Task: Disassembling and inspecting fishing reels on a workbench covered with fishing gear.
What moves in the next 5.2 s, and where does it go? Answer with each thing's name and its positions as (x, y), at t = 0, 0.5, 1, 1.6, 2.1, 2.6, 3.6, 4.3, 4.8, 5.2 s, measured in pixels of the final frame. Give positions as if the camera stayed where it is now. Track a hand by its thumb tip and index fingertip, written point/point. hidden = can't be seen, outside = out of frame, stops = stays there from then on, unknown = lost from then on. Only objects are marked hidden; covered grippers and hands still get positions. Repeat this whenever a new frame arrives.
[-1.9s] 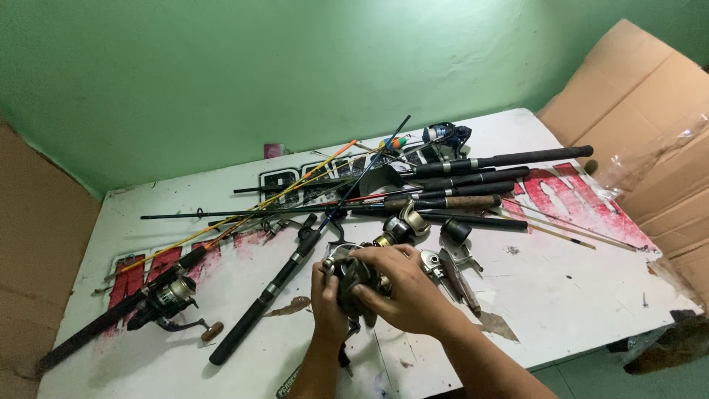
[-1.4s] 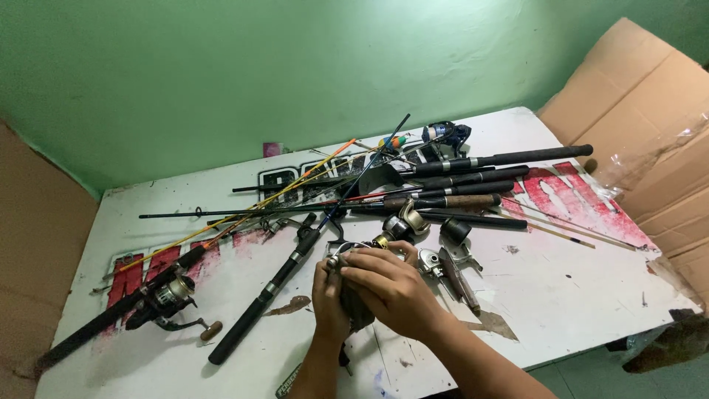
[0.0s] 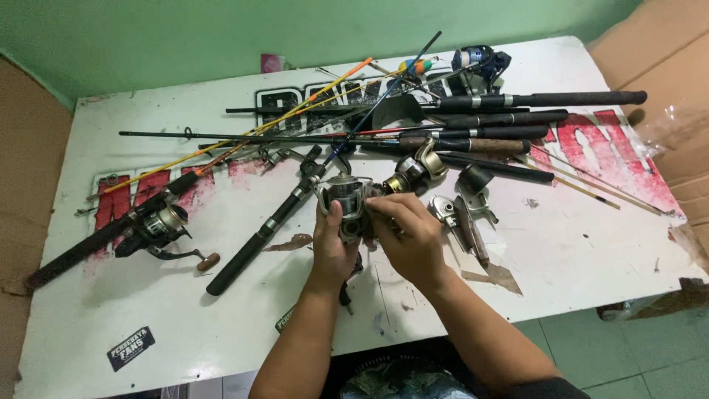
silver spinning reel: (347, 204) (346, 211) (356, 218) (375, 253) (371, 248) (375, 253) (359, 227) (339, 209) (341, 208) (343, 199)
small dark gray cloth: (373, 205) (375, 210) (399, 230) (409, 216) (409, 210) (408, 218) (406, 215) (400, 199) (400, 218) (400, 214)
left hand: (331, 207)/(337, 183) (338, 206)/(349, 188) (331, 224)/(347, 197) (352, 232)/(375, 234) (349, 230)/(372, 229) (358, 233)/(380, 234) (336, 218)/(345, 222) (320, 212)/(329, 197) (316, 208)/(333, 193) (328, 203)/(341, 186)
right hand: (371, 208)/(367, 202) (374, 214)/(369, 208) (393, 214)/(390, 201) (385, 221)/(379, 210) (389, 214)/(383, 208) (388, 228)/(380, 219) (390, 219)/(387, 213) (401, 189)/(399, 177) (407, 202)/(400, 188) (402, 197)/(407, 186)

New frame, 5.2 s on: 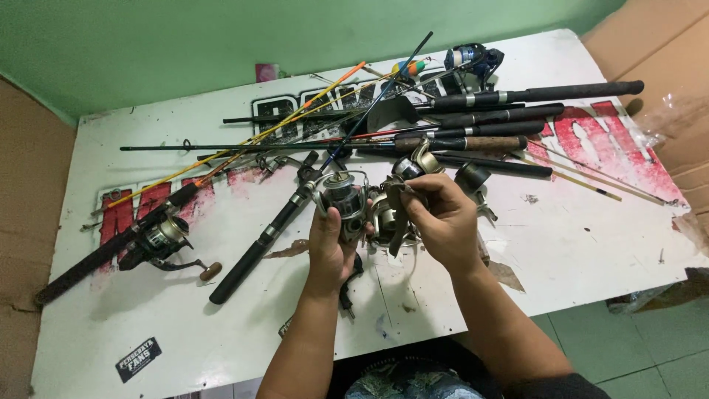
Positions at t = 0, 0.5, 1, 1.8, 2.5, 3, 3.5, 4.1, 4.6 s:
silver spinning reel: (343, 202) (352, 200) (351, 198) (354, 202) (356, 220) (355, 218) (363, 221) (365, 222) (367, 227)
small dark gray cloth: (400, 215) (390, 210) (360, 223) (407, 195) (376, 225) (380, 222) (397, 221) (391, 221) (397, 213)
left hand: (329, 207)/(342, 189) (338, 211)/(350, 192) (335, 206)/(351, 191) (350, 210)/(351, 182) (362, 231)/(363, 209) (364, 230)/(365, 211) (358, 232)/(360, 199) (365, 234)/(365, 206) (357, 238)/(367, 208)
right hand: (401, 198)/(406, 187) (391, 195)/(389, 190) (363, 207)/(353, 206) (421, 173)/(421, 158) (366, 246)/(355, 211) (365, 241)/(354, 212) (380, 224)/(368, 211) (382, 222)/(377, 216) (385, 212)/(385, 204)

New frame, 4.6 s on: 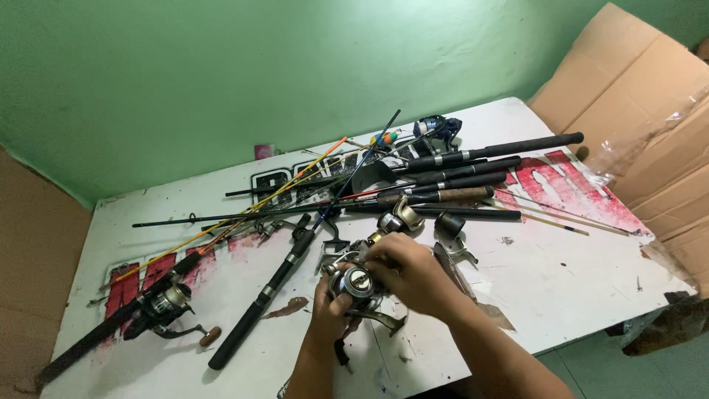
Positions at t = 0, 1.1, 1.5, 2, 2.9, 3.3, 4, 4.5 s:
silver spinning reel: (357, 286) (355, 301) (355, 302) (356, 307) (349, 280) (333, 266) (333, 253) (352, 265)
small dark gray cloth: (379, 269) (379, 278) (378, 277) (380, 285) (392, 284) (397, 259) (384, 237) (378, 256)
left hand: (348, 297)/(356, 269) (328, 285)/(356, 282) (326, 283)/(353, 279) (335, 285)/(367, 284) (318, 273)/(347, 267) (302, 254)/(336, 255) (334, 260)/(301, 226) (362, 276)/(326, 226)
right hand: (368, 269)/(368, 262) (368, 273)/(360, 268) (361, 270)/(355, 264) (359, 277)/(353, 272) (374, 270)/(368, 263) (385, 245)/(389, 229) (391, 253)/(390, 238) (381, 258)/(376, 244)

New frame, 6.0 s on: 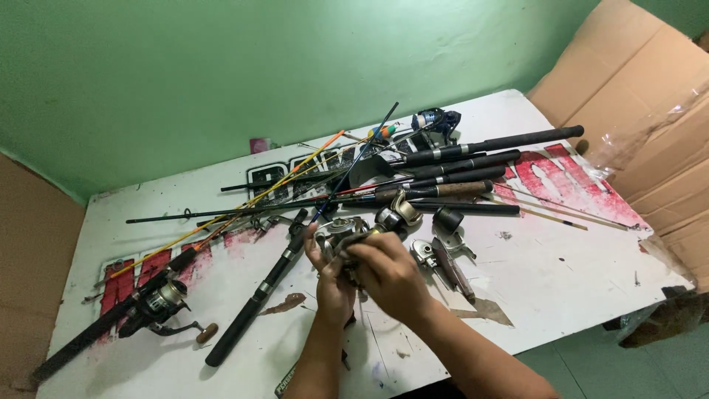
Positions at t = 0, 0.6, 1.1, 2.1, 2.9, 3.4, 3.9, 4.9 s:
small dark gray cloth: (351, 244) (348, 243) (350, 244) (352, 247) (343, 264) (341, 268) (341, 267) (343, 251)
left hand: (338, 258)/(309, 230) (336, 260)/(311, 231) (329, 260)/(312, 228) (333, 261)/(317, 229) (326, 259)/(303, 223) (321, 257)/(301, 222) (327, 255)/(304, 224) (334, 258)/(315, 224)
right hand: (360, 256)/(350, 248) (361, 251)/(350, 244) (366, 249)/(356, 244) (365, 254)/(356, 249) (349, 270)/(347, 266) (348, 273)/(344, 267) (344, 271)/(344, 269) (350, 260)/(346, 255)

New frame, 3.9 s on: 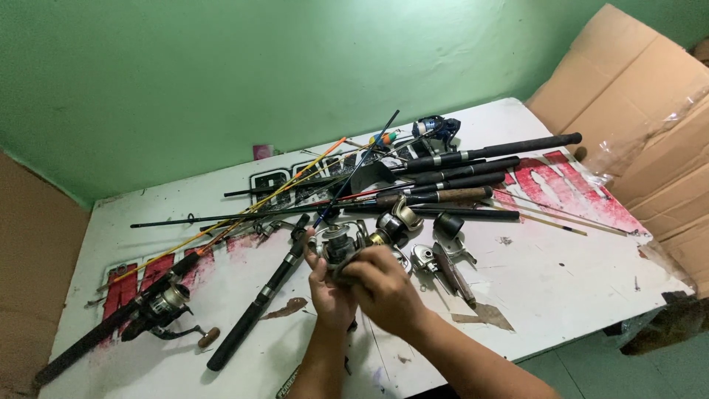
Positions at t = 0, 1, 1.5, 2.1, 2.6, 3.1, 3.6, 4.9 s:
silver spinning reel: (339, 248) (344, 247) (348, 250) (354, 250) (350, 248) (347, 248) (348, 250) (352, 252)
small dark gray cloth: (342, 273) (344, 257) (350, 258) (352, 269) (360, 262) (358, 258) (361, 249) (357, 257)
left hand: (329, 262)/(307, 230) (335, 264)/(317, 230) (340, 266)/(323, 232) (344, 265)/(327, 230) (333, 260)/(321, 230) (325, 259)/(318, 231) (330, 262)/(320, 233) (338, 266)/(324, 235)
right hand: (346, 277)/(346, 275) (351, 266)/(348, 261) (362, 262)/(357, 258) (357, 273)/(354, 271) (369, 274)/(362, 265) (362, 276)/(359, 265) (363, 265)/(360, 254) (365, 262)/(364, 253)

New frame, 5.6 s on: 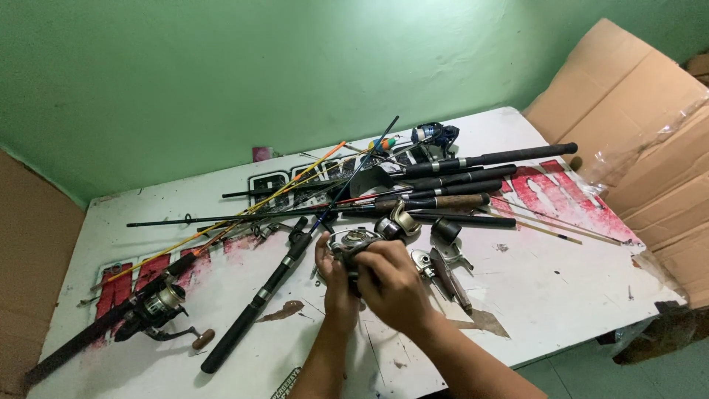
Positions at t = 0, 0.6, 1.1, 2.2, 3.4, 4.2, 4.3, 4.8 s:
small dark gray cloth: (351, 262) (369, 258) (351, 268) (347, 272) (362, 263) (361, 265) (349, 270) (361, 268)
right hand: (360, 267)/(359, 261) (367, 261)/(367, 252) (354, 282)/(347, 270) (351, 276)/(349, 272) (364, 263)/(362, 256) (364, 267)/(363, 260) (352, 279)/(351, 277) (368, 269)/(368, 265)

